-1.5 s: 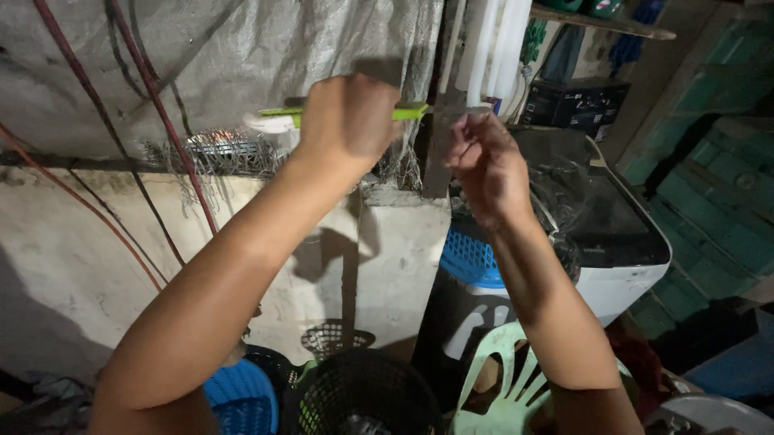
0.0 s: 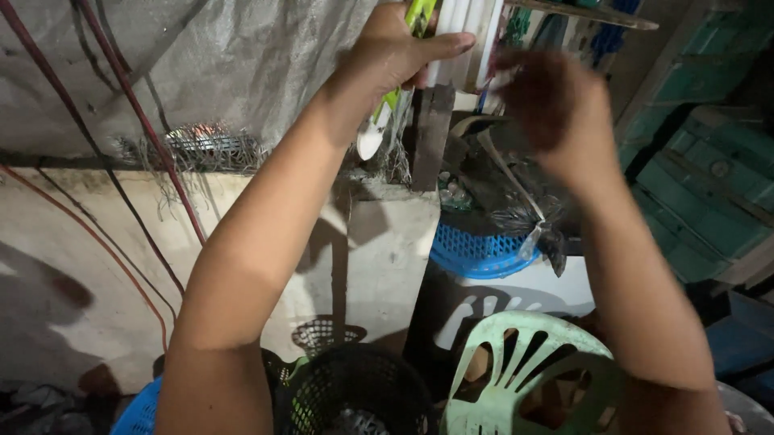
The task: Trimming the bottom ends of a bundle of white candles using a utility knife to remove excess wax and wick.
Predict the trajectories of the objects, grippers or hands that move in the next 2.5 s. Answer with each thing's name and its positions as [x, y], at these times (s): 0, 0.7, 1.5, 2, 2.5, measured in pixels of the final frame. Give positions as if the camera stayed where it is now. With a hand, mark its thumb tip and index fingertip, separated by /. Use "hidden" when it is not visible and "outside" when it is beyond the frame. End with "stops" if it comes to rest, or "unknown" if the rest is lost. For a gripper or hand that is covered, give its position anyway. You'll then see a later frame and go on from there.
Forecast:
green and white utility knife: [395, 77] [385, 81] [370, 97] [382, 149] [339, 133]
left hand: [470, 40]/outside [454, 64]/[430, 53] [428, 73]/[419, 57] [410, 161]/[386, 177] [397, 150]/[385, 144]
right hand: [498, 101]/[495, 68] [471, 35]/[467, 34] [483, 6]/[517, 10] [459, 55]/[458, 67] [459, 74]/[463, 83]

